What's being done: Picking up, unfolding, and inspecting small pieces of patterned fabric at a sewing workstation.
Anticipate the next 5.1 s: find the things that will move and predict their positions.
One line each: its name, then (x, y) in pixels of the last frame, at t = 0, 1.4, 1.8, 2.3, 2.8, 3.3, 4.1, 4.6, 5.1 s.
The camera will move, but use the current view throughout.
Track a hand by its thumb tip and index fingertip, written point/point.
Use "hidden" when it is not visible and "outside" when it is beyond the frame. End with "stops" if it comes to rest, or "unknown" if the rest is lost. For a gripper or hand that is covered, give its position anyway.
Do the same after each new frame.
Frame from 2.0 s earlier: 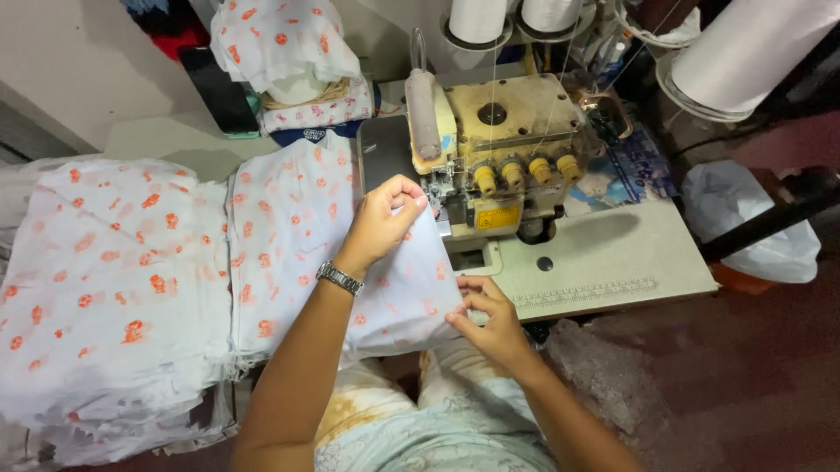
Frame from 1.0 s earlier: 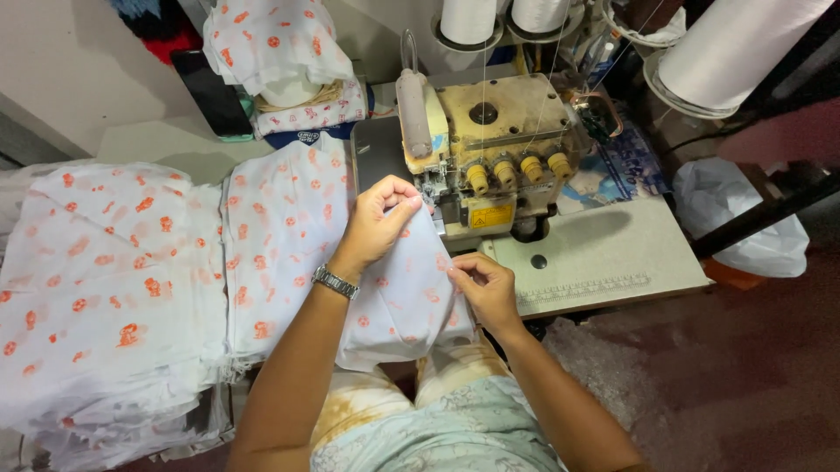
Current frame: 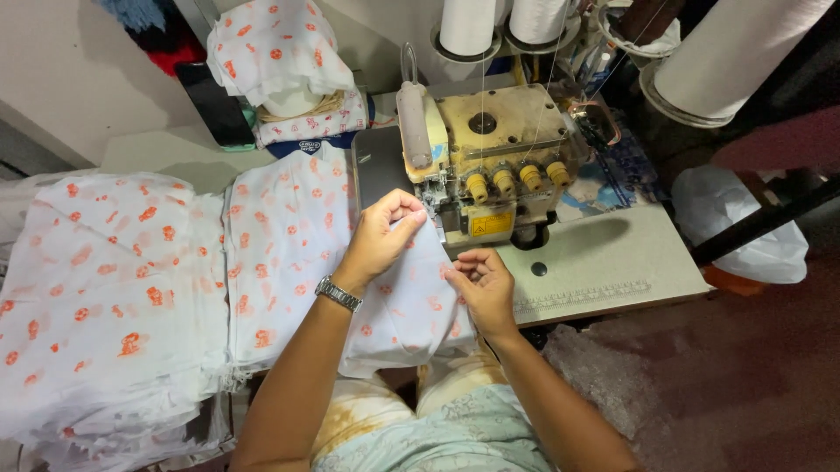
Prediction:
white fabric piece with orange print: (404, 302) (409, 306) (407, 304) (395, 291) (378, 293) (391, 290) (369, 312) (371, 307) (379, 290)
left hand: (423, 214)/(423, 213) (420, 217)/(418, 218) (420, 223)/(416, 224) (434, 258)/(425, 233) (444, 249)/(440, 222) (421, 250)/(357, 193) (298, 272)/(282, 239) (413, 399)/(416, 391) (364, 322)/(381, 309)
right hand: (449, 270)/(463, 258) (444, 288)/(455, 278) (435, 298)/(443, 289) (435, 301)/(443, 294) (443, 287)/(453, 281) (436, 304)/(436, 281) (420, 369)/(407, 366) (422, 364)/(403, 367) (410, 324)/(418, 328)

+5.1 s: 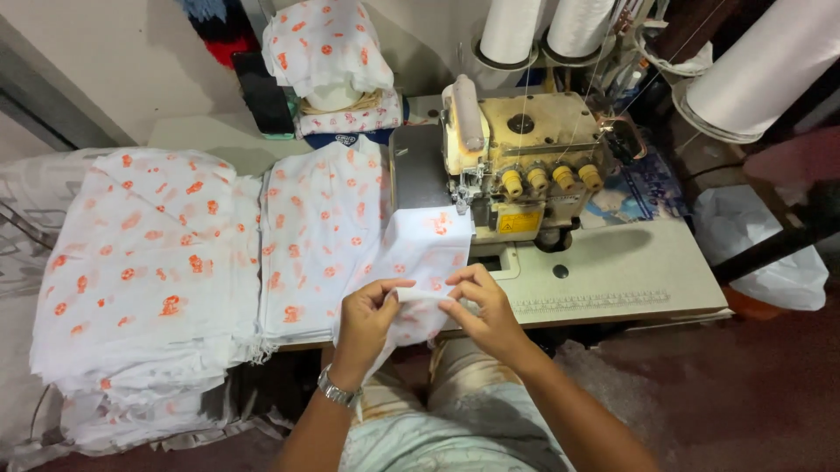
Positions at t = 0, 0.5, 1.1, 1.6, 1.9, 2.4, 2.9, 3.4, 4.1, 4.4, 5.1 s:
white fabric piece with orange print: (413, 269) (412, 267) (410, 271) (410, 269) (411, 267) (410, 267) (405, 267) (407, 302) (411, 300) stops
left hand: (397, 297)/(414, 287) (408, 293)/(416, 291) (403, 299)/(403, 296) (397, 292)/(397, 286) (406, 294)/(406, 289) (411, 296)/(409, 281) (412, 302)/(409, 284) (445, 404)/(449, 396) (470, 406)/(460, 416) (467, 401)/(457, 414) (474, 407)/(467, 415)
right hand: (440, 303)/(448, 308) (408, 305)/(419, 277) (418, 293)/(417, 293) (415, 302)/(415, 301) (408, 294)/(409, 296) (408, 288)/(413, 288) (409, 288)/(418, 288) (460, 271)/(478, 249) (463, 261)/(464, 257) (465, 247)/(467, 249) (463, 303)/(463, 304)

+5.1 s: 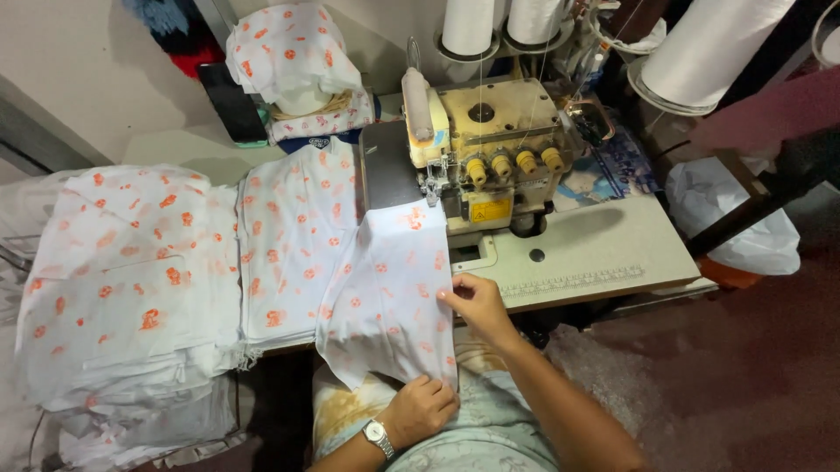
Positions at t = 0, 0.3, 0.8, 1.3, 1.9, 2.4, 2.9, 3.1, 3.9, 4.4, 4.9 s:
white fabric piece with orange print: (392, 296) (393, 297) (394, 297) (393, 297) (394, 297) (391, 288) (411, 272) (412, 267) stops
left hand: (458, 395)/(452, 404) (459, 399)/(454, 407) (462, 405)/(456, 412) (457, 405)/(450, 413) (451, 404)/(442, 414) (367, 368)/(370, 367) (388, 245)/(388, 247) (391, 235)/(387, 236) (405, 228)/(404, 226) stops
right hand: (439, 294)/(439, 295) (447, 318)/(449, 317) (446, 322)/(446, 317) (447, 318)/(450, 317) (455, 314)/(465, 313) (455, 322)/(445, 315) (448, 323)/(449, 321) (443, 324)/(444, 323) (442, 324)/(447, 322) (446, 326)/(450, 323) (450, 328)/(452, 328)

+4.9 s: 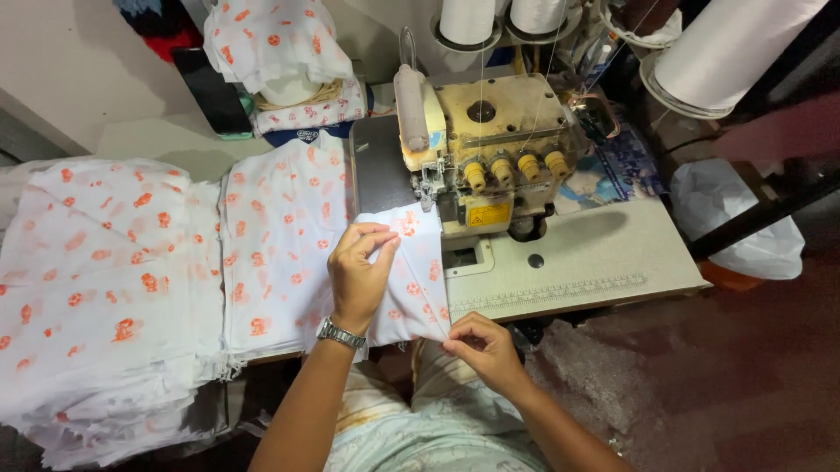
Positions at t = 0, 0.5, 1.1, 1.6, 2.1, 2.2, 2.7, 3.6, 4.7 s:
white fabric piece with orange print: (406, 275) (404, 271) (402, 259) (395, 251) (393, 232) (395, 229) (388, 215) (381, 200) (372, 193)
left hand: (393, 238)/(396, 235) (392, 233)/(394, 231) (394, 208)/(381, 226) (398, 215)/(384, 226) (390, 212)/(379, 208) (386, 211)/(379, 206) (379, 205)/(375, 189) (376, 186)/(362, 164) (358, 162)/(351, 173)
right hand: (444, 345)/(446, 345) (443, 339)/(446, 340) (430, 319)/(436, 317) (428, 297)/(434, 297) (426, 278)/(431, 279) (427, 272)/(432, 273) (430, 251)/(435, 249) (434, 223)/(431, 213) (428, 286)/(427, 288)

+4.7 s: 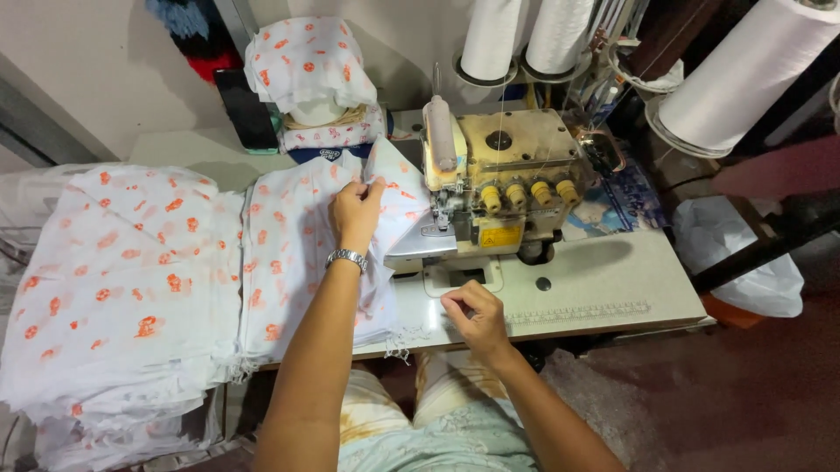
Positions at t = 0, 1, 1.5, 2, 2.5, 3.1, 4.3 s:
white fabric piece with orange print: (391, 210) (420, 306) (442, 291) (435, 292) (438, 295) (444, 345) (275, 222)
left hand: (381, 181)/(373, 191) (409, 314)/(394, 282) (406, 298)/(399, 302) (370, 283)/(370, 284) (379, 283)/(391, 281) (355, 368)/(357, 367) (176, 276)/(177, 266)
right hand: (442, 300)/(440, 302) (438, 275)/(435, 262) (469, 246)/(467, 236) (490, 258)/(493, 246) (479, 276)/(481, 252) (520, 300)/(516, 307) (359, 262)/(345, 266)

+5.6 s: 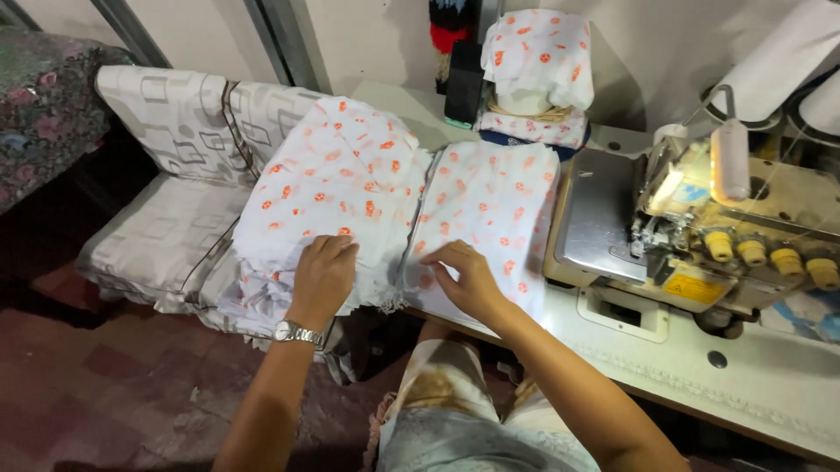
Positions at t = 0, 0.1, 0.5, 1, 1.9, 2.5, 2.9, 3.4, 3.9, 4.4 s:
white fabric piece with orange print: (335, 190) (335, 190) (332, 187) (331, 184) (291, 171) (242, 105) (298, 91) (326, 176) (322, 181) (321, 182)
left hand: (353, 254)/(355, 245) (354, 251)/(355, 249) (342, 232)/(342, 229) (346, 236)/(355, 214) (250, 189)/(243, 187) (154, 38)/(196, 27) (190, 71)/(223, 50) (304, 222)/(297, 199) (328, 206)/(332, 208) (328, 215)/(326, 208)
right hand: (434, 265)/(422, 264) (421, 257)/(410, 256) (382, 228)/(376, 215) (353, 228)/(354, 228) (374, 228)/(354, 213) (360, 261)/(337, 245) (362, 255)/(347, 246) (367, 260)/(347, 243) (377, 253)/(363, 227) (359, 246)/(355, 242)

